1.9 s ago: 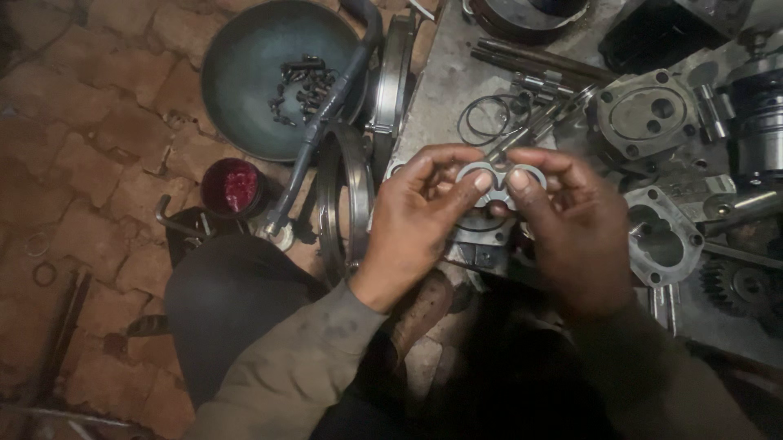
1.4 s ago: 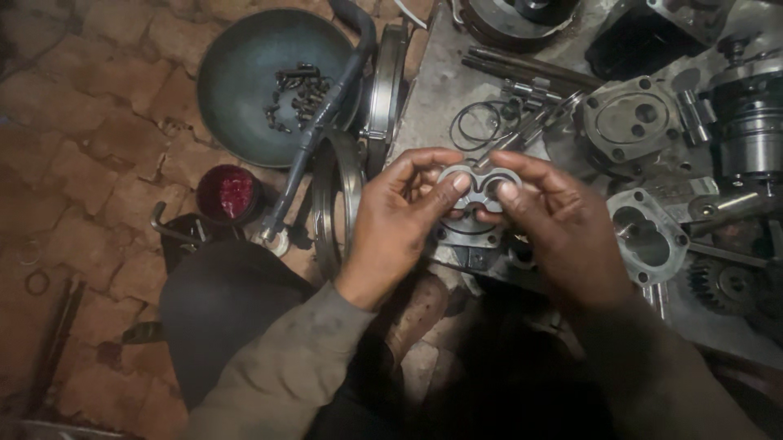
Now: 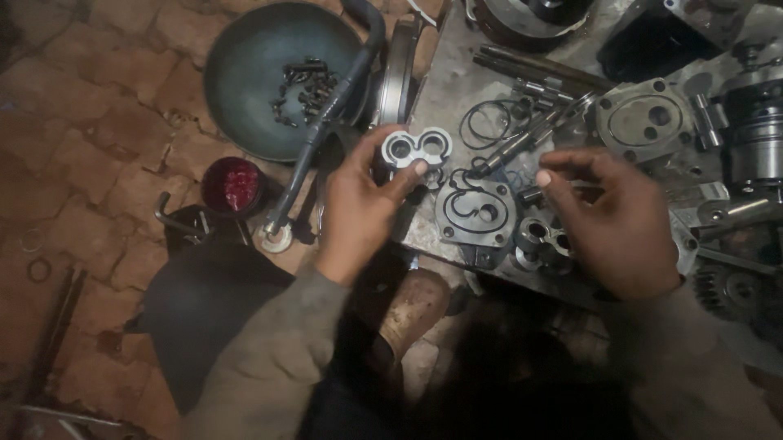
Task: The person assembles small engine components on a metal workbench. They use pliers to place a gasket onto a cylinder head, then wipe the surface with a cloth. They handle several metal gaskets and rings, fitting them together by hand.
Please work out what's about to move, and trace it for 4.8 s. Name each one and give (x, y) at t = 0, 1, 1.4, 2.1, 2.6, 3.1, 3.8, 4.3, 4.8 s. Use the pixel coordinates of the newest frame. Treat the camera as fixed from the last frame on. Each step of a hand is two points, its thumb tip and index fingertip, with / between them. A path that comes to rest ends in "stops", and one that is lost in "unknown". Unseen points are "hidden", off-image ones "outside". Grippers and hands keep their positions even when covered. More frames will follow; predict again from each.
silver figure-eight bushing block: (416, 148) (417, 160) (423, 131) (426, 142) stops
silver figure-eight bushing block: (546, 236) (546, 236) (541, 230) (539, 216) (468, 177) (463, 178) (465, 176) (461, 173) (467, 198)
left hand: (423, 168)/(402, 131) (420, 178)/(398, 137) (425, 147)/(405, 114) (474, 212)/(469, 166) (467, 212)/(461, 169) (466, 215)/(456, 170) (464, 212)/(455, 166) (467, 214)/(451, 169) (453, 186)/(468, 181)
right hand: (542, 181)/(543, 165) (537, 210)/(544, 183) (537, 209)/(545, 181) (534, 241)/(541, 204) (565, 174)/(582, 134) (551, 173)/(554, 152) (518, 175)/(535, 167) (528, 150)/(533, 135) (488, 200)/(481, 180)

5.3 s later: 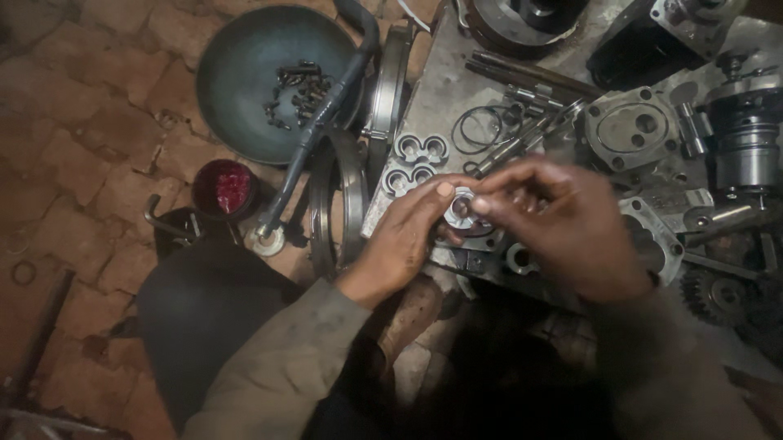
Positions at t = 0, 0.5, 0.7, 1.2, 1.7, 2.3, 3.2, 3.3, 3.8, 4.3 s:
silver figure-eight bushing block: (466, 209) (470, 211) (476, 205) (471, 205) (468, 207) (469, 209) (423, 160) (428, 164) (428, 169) (428, 160)
left hand: (444, 187)/(476, 186) (452, 197)/(476, 182) (449, 197)/(477, 187) (468, 207)/(479, 184) (464, 209)/(472, 186) (460, 198)/(473, 191) (434, 193)/(421, 145) (439, 198)/(427, 147) (434, 197)/(426, 153) (432, 196)/(418, 146)
right hand: (473, 206)/(474, 197) (474, 208)/(477, 191) (503, 196)/(502, 168) (500, 199)/(491, 182) (497, 208)/(496, 185) (495, 210)/(500, 184) (479, 227)/(487, 205) (460, 233)/(468, 204) (467, 224)/(477, 209) (468, 239)/(476, 228)

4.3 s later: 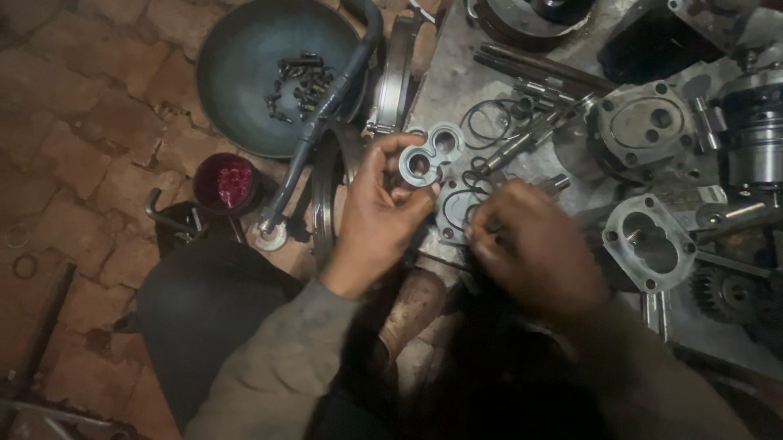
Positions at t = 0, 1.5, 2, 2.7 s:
silver figure-eight bushing block: (432, 154) (471, 203) (470, 206) (474, 218)
left hand: (436, 192)/(422, 140) (471, 210)/(465, 187) (473, 210)/(465, 188) (482, 221)/(472, 198)
right hand: (472, 234)/(479, 224) (500, 197)/(490, 176) (499, 201)/(491, 181) (497, 203)/(495, 189)

